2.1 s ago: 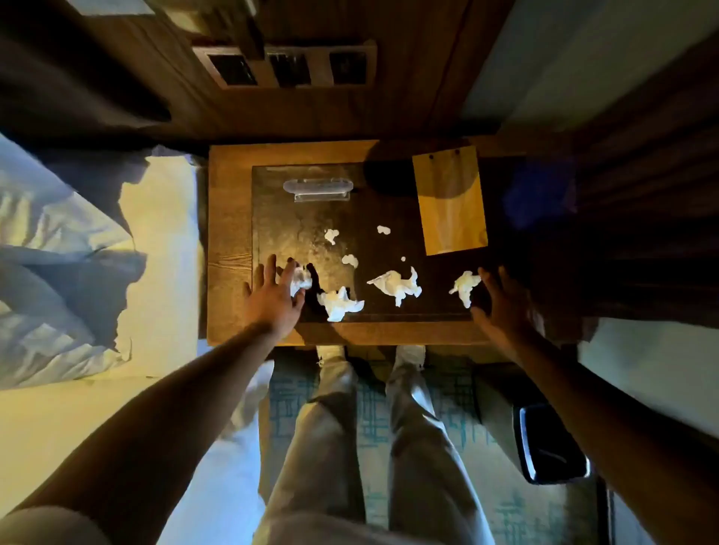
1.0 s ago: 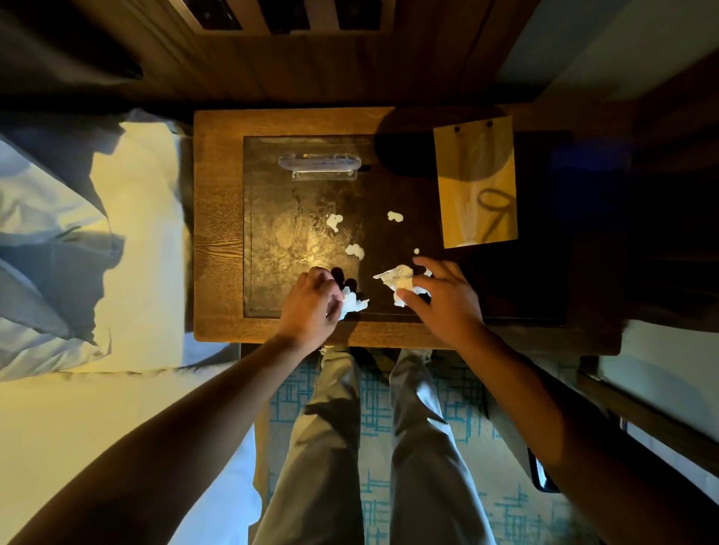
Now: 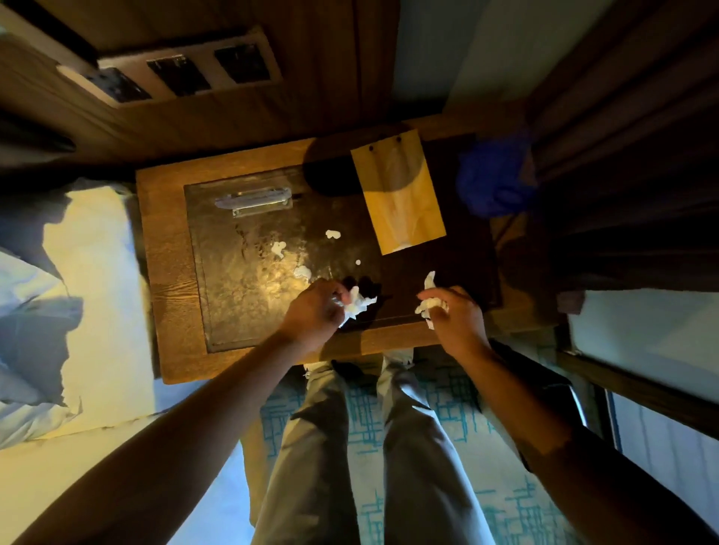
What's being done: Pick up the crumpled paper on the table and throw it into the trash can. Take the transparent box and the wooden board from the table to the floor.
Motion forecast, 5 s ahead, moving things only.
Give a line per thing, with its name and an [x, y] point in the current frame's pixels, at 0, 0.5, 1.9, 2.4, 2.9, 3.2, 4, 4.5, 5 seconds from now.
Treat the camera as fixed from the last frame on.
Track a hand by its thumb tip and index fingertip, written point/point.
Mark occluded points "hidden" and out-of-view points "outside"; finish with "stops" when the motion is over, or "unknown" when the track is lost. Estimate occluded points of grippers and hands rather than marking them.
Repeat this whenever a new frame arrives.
crumpled white paper: [356, 305] [439, 301] [554, 413] [535, 406] hidden hidden hidden hidden hidden
crumpled white paper: [430, 303] [499, 346] [538, 419] [526, 412] hidden hidden hidden hidden hidden
left hand: [335, 311]/[347, 303] [431, 304]/[446, 291] [549, 408]/[557, 411] [539, 413]/[546, 405] [559, 404]/[586, 382] [532, 344]/[535, 332] [253, 221]/[248, 192] [231, 206]/[231, 188] [228, 199]/[227, 192]
right hand: [436, 307]/[418, 295] [510, 348]/[515, 339] [545, 433]/[550, 434] [537, 426]/[538, 430] [576, 451]/[606, 455] [591, 437]/[620, 436] [436, 241]/[453, 215] [433, 194]/[442, 195] [429, 196]/[432, 201]

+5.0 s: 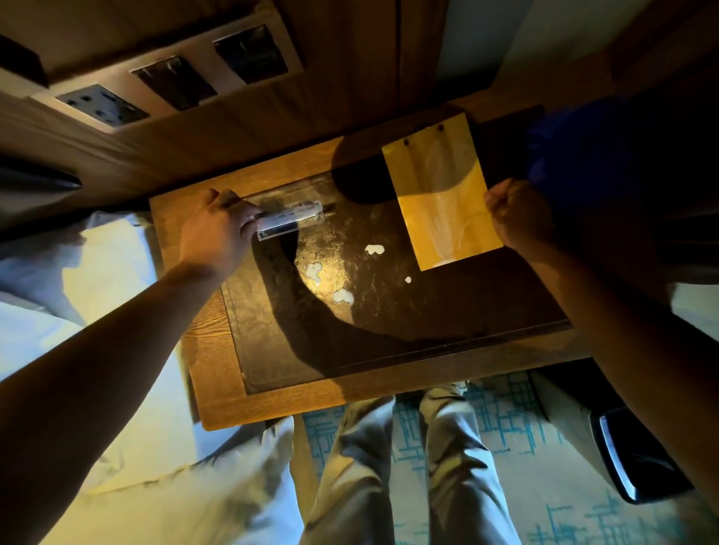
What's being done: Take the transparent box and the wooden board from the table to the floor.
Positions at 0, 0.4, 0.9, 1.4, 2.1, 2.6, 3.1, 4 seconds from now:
transparent plastic box: [285, 219] [292, 215] [457, 210] [664, 353] [634, 503] [548, 460] [510, 409] [501, 402]
wooden board: [443, 191] [433, 202] [642, 269] outside outside outside [514, 475] [513, 460]
left hand: [251, 223]/[249, 214] [261, 215]/[260, 207] [432, 210]/[426, 198] [674, 347]/[671, 333] [662, 512]/[662, 506] [565, 464]/[565, 459] [516, 406]/[517, 403] [507, 397]/[509, 394]
right hand: [492, 192]/[493, 197] [475, 205]/[472, 199] [693, 303]/[675, 304] outside outside outside [506, 498]/[506, 492] [503, 478]/[502, 475]

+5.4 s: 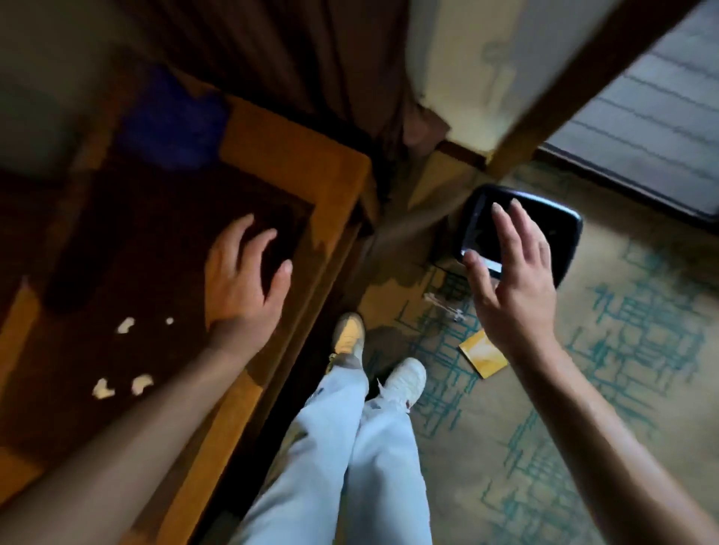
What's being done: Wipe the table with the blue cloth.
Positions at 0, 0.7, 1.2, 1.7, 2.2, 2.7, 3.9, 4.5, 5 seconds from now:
blue cloth: [172, 121] [172, 121] [151, 125] [137, 252] [116, 267] [126, 287] [99, 322] [185, 347] [94, 360]
left hand: [286, 265]/[272, 236] [73, 341]/[36, 328] [77, 341]/[38, 329] [74, 341]/[33, 325] [64, 459]/[41, 461] [90, 461]/[62, 464] [135, 494]/[96, 491] stops
right hand: [474, 249]/[501, 207] [151, 190]/[136, 147] [128, 153]/[131, 129] [81, 247]/[92, 254] [51, 283]/[69, 268] [63, 300]/[89, 283] [79, 359]/[61, 342] [168, 399]/[155, 374] [79, 398]/[55, 380]

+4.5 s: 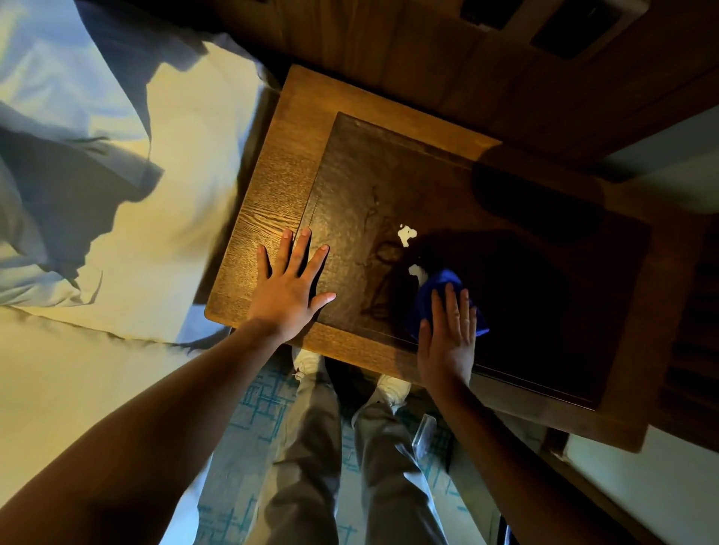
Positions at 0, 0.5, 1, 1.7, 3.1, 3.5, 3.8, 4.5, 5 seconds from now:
blue cloth: [444, 298] [421, 211] [418, 291] [402, 214] [379, 285] [470, 326] [499, 304] [479, 361] [523, 376]
left hand: [332, 292]/[321, 246] [330, 296]/[319, 247] [329, 297]/[318, 249] [324, 305]/[315, 250] [325, 305]/[315, 248] [328, 303]/[316, 245] [330, 302]/[318, 245] [349, 304]/[326, 246] [505, 363]/[486, 335]
right hand: [429, 322]/[438, 296] [414, 232]/[424, 202] [417, 315]/[415, 285] [395, 244]/[393, 211] [380, 318]/[367, 285] [470, 350]/[467, 321] [484, 323]/[486, 296] [484, 385]/[481, 357] [520, 356]/[545, 339]

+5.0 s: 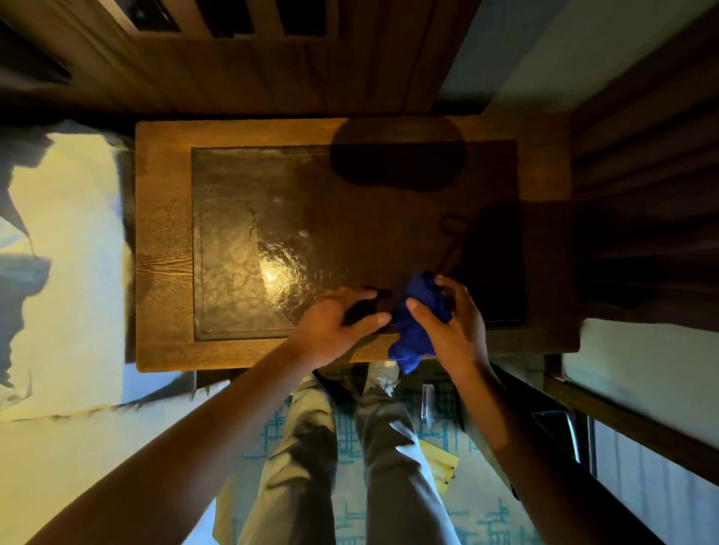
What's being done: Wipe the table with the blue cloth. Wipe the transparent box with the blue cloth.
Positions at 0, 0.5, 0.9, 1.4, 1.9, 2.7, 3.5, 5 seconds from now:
transparent plastic box: [428, 405] [428, 405] [428, 405] [428, 405] [428, 405] [428, 405] [427, 411] outside
blue cloth: [419, 320] [430, 301] [485, 305] [522, 350] outside [420, 507] [418, 487] outside
left hand: [385, 316]/[377, 296] [431, 293]/[439, 281] [488, 309]/[478, 273] [507, 318]/[527, 303] [505, 421]/[513, 412] [441, 421]/[445, 415] [434, 407]/[432, 402] outside
right hand: [409, 304]/[431, 280] [440, 294]/[436, 291] [498, 318]/[498, 299] [546, 366]/[541, 343] outside [416, 508]/[424, 512] [416, 488]/[422, 492] outside

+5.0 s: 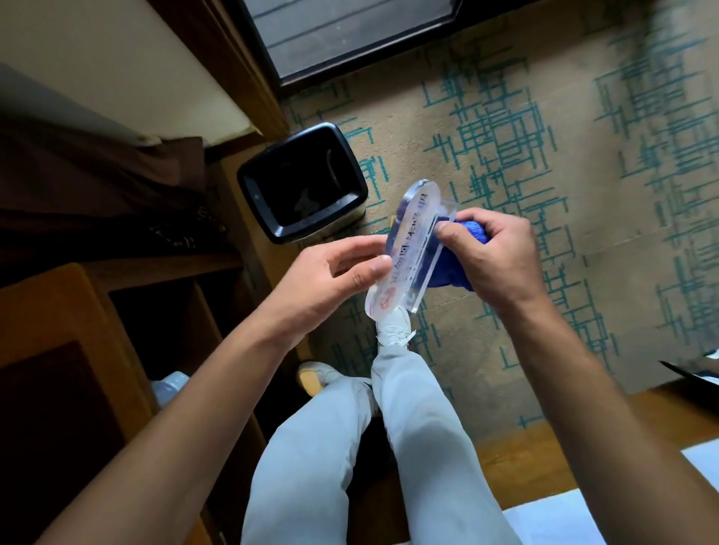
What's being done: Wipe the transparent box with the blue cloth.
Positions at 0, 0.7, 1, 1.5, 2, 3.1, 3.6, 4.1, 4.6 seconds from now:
transparent plastic box: [409, 249] [409, 225] [409, 210] [415, 178] [447, 194] [445, 204] [440, 182] [434, 194] [438, 188]
blue cloth: [455, 256] [495, 207] [461, 203] [456, 198] [469, 200] [465, 211] [440, 254] [447, 225] [449, 257]
left hand: [393, 266]/[393, 250] [434, 224]/[448, 226] [444, 209]/[452, 212] [439, 189]/[451, 188] [452, 217]/[469, 209] [445, 236]/[458, 221] [436, 224]/[445, 207] [439, 226]/[449, 213] [437, 230]/[449, 220]
right hand: [436, 222]/[437, 229] [525, 155]/[514, 166] [477, 178]/[478, 164] [450, 220]/[462, 173] [469, 208]/[478, 167] [471, 213]/[474, 181] [442, 257]/[439, 226] [450, 229]/[452, 196] [454, 259]/[451, 229]

